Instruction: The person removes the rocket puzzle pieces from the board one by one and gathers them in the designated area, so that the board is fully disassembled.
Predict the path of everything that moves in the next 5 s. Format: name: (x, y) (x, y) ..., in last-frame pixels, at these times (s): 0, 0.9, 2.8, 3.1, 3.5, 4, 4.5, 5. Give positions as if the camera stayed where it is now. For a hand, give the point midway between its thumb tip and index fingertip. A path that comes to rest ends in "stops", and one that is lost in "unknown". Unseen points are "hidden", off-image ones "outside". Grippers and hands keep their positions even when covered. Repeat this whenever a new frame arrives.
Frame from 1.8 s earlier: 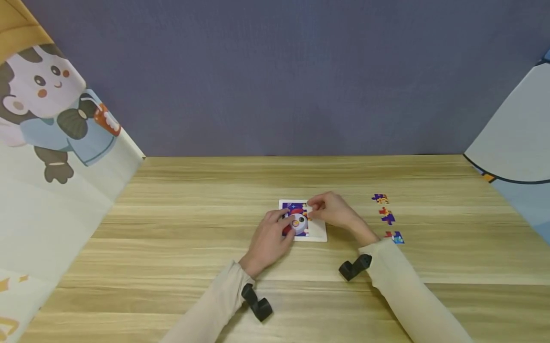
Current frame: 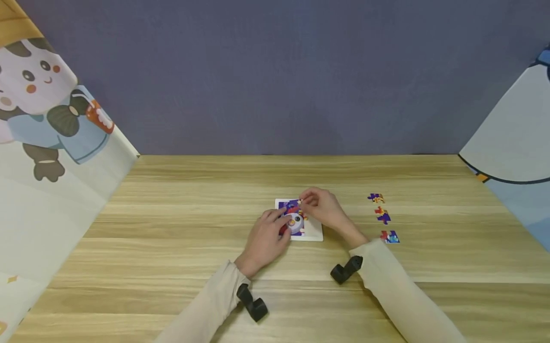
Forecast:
purple and red puzzle piece: (294, 206) (300, 205) (351, 195) (353, 195) (353, 196) (351, 195) (351, 194) hidden
right hand: (303, 204) (308, 203) (361, 193) (364, 193) (364, 194) (358, 197) (357, 197) (341, 201)

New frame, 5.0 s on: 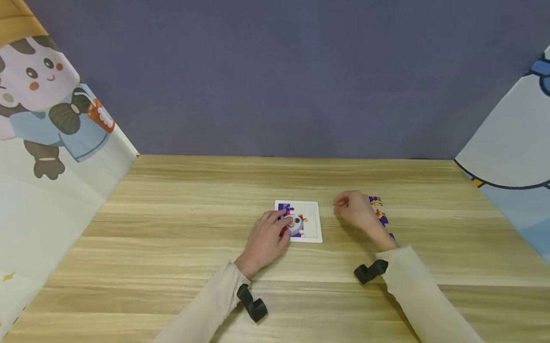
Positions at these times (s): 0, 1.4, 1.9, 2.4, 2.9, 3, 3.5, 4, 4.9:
right hand: (339, 206) (305, 219) (304, 221) (304, 221) (304, 220) stops

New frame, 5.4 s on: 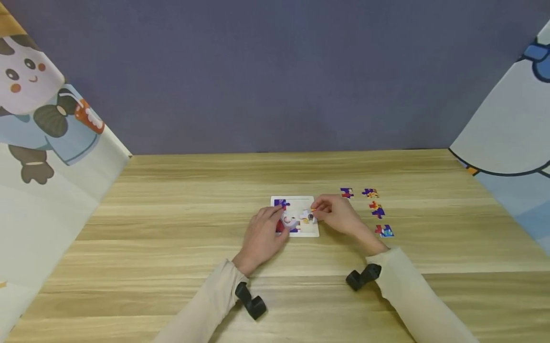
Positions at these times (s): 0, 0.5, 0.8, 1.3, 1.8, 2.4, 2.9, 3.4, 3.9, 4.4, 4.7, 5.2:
white and orange rocket window puzzle piece: (308, 217) (324, 215) (333, 215) (346, 213) (350, 210) stops
right hand: (317, 213) (331, 212) (341, 211) (353, 209) (361, 206) (360, 206) (359, 211) (359, 209) (356, 207) (335, 209) (322, 208) (308, 214)

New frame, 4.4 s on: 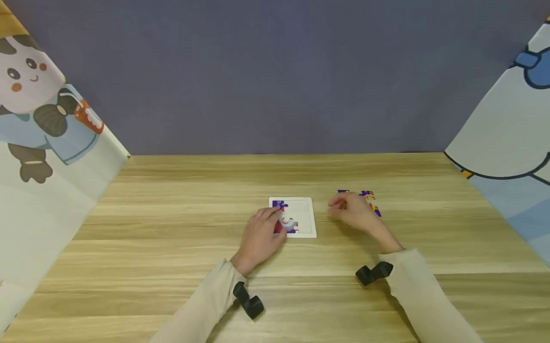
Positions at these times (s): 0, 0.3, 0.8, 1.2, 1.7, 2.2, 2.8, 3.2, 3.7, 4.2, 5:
right hand: (333, 210) (320, 209) (306, 215) (300, 217) (298, 223) (298, 224) (298, 225) (298, 223) (296, 222) (295, 220) (303, 220)

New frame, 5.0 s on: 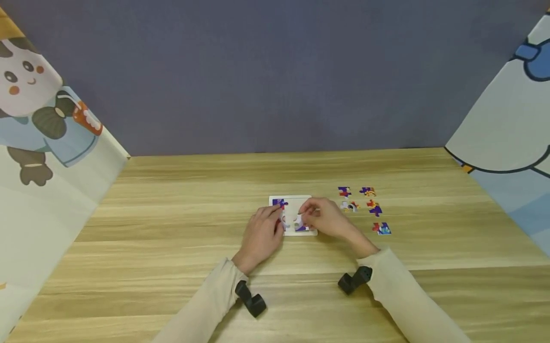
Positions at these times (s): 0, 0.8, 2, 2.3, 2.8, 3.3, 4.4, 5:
white and purple puzzle piece: (302, 224) (323, 225) (355, 227) (357, 226) (355, 228) (353, 226) hidden hidden
right hand: (304, 218) (327, 220) (359, 222) (362, 222) (360, 226) (360, 227) (343, 222) (318, 217)

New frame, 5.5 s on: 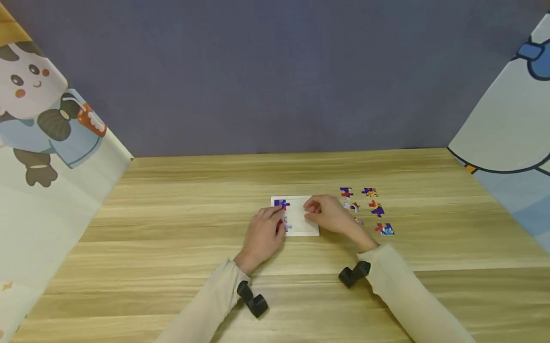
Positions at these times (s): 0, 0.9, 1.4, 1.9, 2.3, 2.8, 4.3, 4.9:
purple corner puzzle piece: (280, 203) (280, 203) (281, 203) (280, 204) (281, 204) (281, 203) (289, 202) (303, 201)
right hand: (308, 214) (292, 209) (288, 208) (287, 210) (287, 208) (287, 206) (296, 199) (310, 199)

